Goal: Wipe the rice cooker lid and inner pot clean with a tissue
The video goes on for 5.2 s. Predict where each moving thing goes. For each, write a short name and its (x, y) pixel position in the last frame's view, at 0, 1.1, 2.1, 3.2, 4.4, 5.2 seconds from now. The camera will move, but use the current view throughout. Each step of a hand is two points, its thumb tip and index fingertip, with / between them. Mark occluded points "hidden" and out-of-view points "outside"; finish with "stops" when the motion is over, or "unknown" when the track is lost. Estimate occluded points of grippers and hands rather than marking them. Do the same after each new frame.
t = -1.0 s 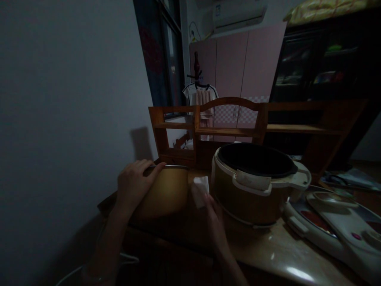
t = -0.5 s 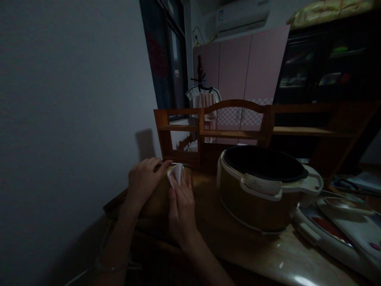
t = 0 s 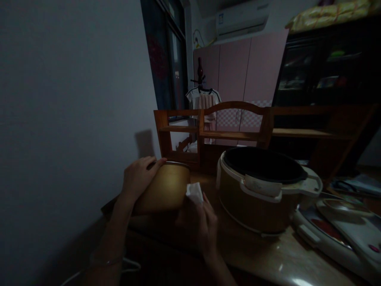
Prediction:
golden inner pot: (162, 188) (166, 183) stops
white tissue: (195, 193) (168, 184) (197, 203) (183, 179) (193, 179) (192, 184)
left hand: (165, 160)/(158, 167) (180, 156)/(172, 162) (174, 154)/(168, 160) (179, 155)/(172, 160) stops
right hand: (196, 210)/(188, 199) (172, 203)/(162, 188) (202, 204)/(193, 206) (181, 197)/(177, 180) (193, 198)/(189, 182) (195, 199)/(187, 187)

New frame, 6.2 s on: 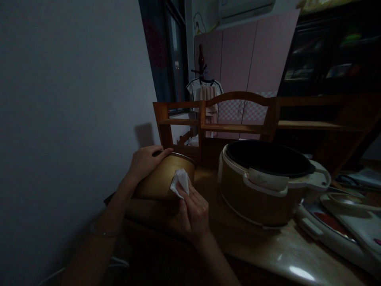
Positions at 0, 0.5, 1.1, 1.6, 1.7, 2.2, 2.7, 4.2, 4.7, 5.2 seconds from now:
golden inner pot: (164, 177) (150, 187) (171, 186) (180, 187) (182, 187) (181, 190) (184, 186) (187, 182) (185, 181) (185, 185)
white tissue: (180, 182) (155, 192) (211, 193) (223, 187) (221, 184) (214, 178) (214, 180) (198, 196) (221, 188) (217, 169)
left hand: (171, 150)/(166, 156) (163, 154)/(155, 160) (155, 161)/(151, 175) unknown
right hand: (184, 202)/(176, 186) (160, 215)/(152, 196) (213, 207)/(206, 198) (221, 204)/(219, 189) (220, 200)/(218, 186) (216, 193)/(212, 181) (213, 197)/(211, 182) (200, 220)/(196, 199) (220, 209)/(217, 192) (216, 185)/(214, 170)

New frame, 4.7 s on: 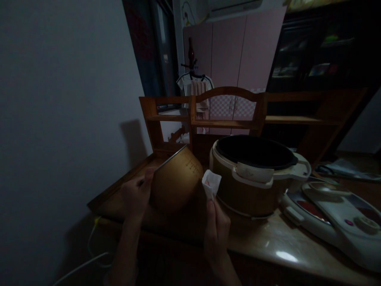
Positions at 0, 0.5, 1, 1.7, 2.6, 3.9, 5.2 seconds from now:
golden inner pot: (175, 179) (175, 183) (174, 185) (172, 184) (173, 188) (166, 188) (168, 177)
white tissue: (211, 184) (206, 165) (198, 162) (198, 169) (201, 163) (182, 168) (183, 178)
left hand: (151, 171)/(144, 191) (152, 174)/(140, 192) (154, 175)/(141, 192) (152, 172)/(140, 189) (160, 176)/(151, 193) (144, 169)/(144, 169) (174, 149)/(165, 156)
right hand: (210, 204)/(207, 187) (205, 181)/(204, 165) (196, 178)/(195, 162) (196, 191)/(192, 172) (196, 180)/(196, 164) (177, 188)/(175, 168) (186, 199)/(179, 181)

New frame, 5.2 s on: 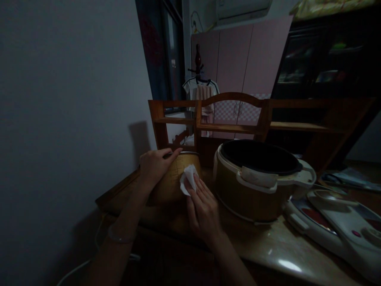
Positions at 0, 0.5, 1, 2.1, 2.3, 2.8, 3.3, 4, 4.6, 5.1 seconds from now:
golden inner pot: (174, 178) (173, 173) (169, 177) (166, 180) (166, 179) (168, 179) (168, 178) (166, 177) (166, 177) (165, 173)
white tissue: (189, 180) (191, 192) (209, 170) (189, 168) (193, 169) (198, 172) (202, 175) (187, 169) (177, 174) (165, 185)
left hand: (180, 151)/(172, 157) (173, 147)/(168, 153) (169, 151)/(163, 160) (168, 154)/(164, 161) (167, 154)/(165, 159) (164, 154)/(163, 157) (163, 153)/(162, 157) (165, 151)/(163, 156) (166, 150)/(165, 155) (157, 147)/(159, 151)
right hand: (191, 200)/(185, 182) (195, 214)/(189, 196) (207, 184)/(201, 175) (194, 187)/(185, 174) (196, 185)/(189, 172) unknown

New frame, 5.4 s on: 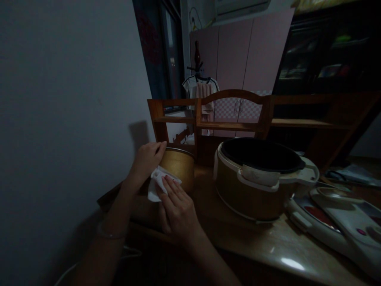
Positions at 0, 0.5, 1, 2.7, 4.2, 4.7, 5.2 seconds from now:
golden inner pot: (168, 171) (166, 171) (161, 172) (166, 171) (158, 178) (158, 183) (168, 185)
white tissue: (160, 184) (170, 191) (201, 184) (203, 182) (163, 182) (185, 190) hidden
left hand: (167, 144)/(165, 153) (164, 144)/(165, 150) (154, 145)/(157, 150) (165, 145)/(164, 152) (150, 152)/(151, 159) (166, 152)/(158, 160) (164, 177)/(158, 190)
right hand: (163, 207)/(155, 189) (178, 212)/(167, 197) (202, 191)/(195, 193) (209, 189)/(203, 187) (163, 206)/(157, 186) (186, 210)/(181, 192) unknown

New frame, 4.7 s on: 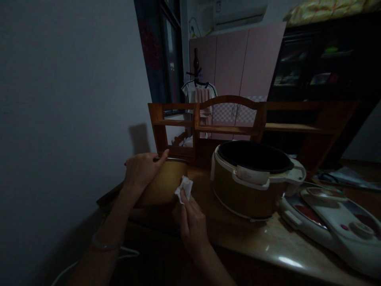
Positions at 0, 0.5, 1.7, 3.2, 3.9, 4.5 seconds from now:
golden inner pot: (158, 183) (168, 185) (178, 192) (166, 181) (171, 182) (173, 182)
white tissue: (184, 189) hidden (212, 195) (213, 200) (214, 197) (213, 181)
left hand: (166, 154)/(158, 161) (164, 177)/(158, 189) (178, 202)/(179, 201) (141, 178)/(146, 186) (145, 192)/(146, 200) (143, 188)/(141, 202)

